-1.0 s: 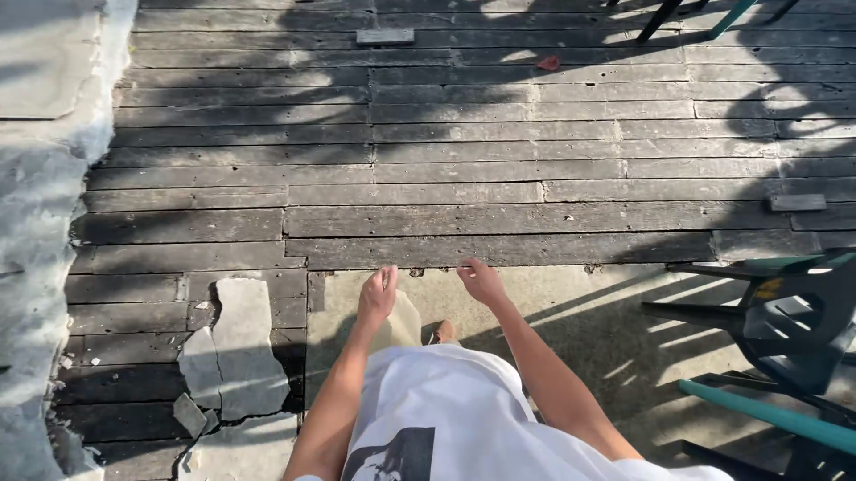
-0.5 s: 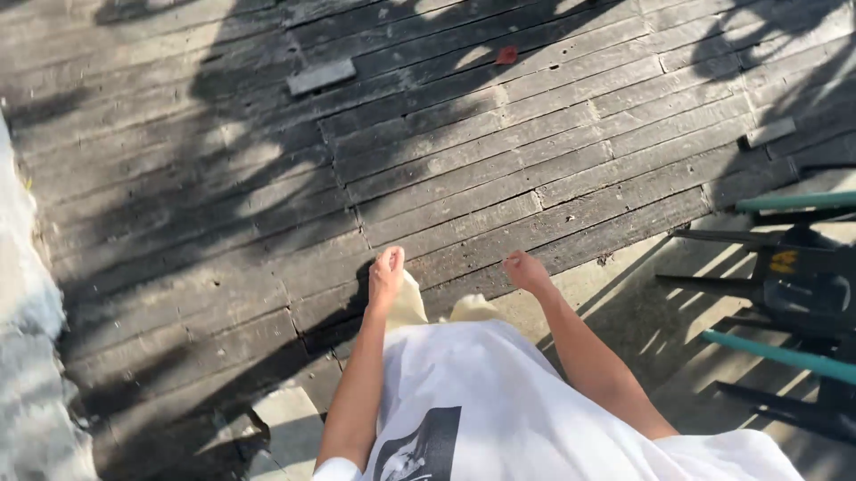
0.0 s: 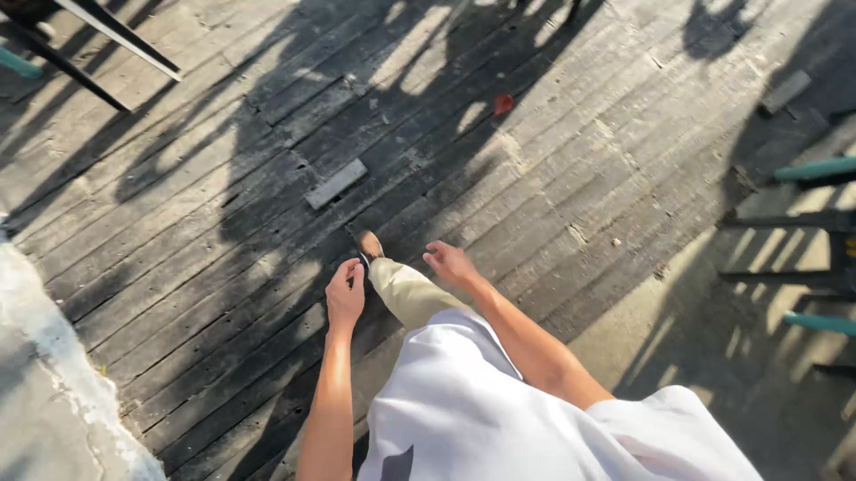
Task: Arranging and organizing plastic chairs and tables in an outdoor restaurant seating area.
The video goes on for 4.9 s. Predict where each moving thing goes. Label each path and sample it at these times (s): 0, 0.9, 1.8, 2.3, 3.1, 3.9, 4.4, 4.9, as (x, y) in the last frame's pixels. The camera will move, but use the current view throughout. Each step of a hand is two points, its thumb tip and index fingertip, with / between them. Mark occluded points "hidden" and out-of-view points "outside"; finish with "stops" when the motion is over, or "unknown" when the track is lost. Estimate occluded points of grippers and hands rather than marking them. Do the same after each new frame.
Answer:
dark gray plastic chair: (87, 20) (87, 20) outside outside outside outside outside hidden
left hand: (359, 264)/(357, 259) (10, 42)/(20, 47) outside outside outside outside outside outside
right hand: (425, 256)/(429, 245) (2, 20)/(17, 13) outside outside/(24, 38) outside outside outside outside

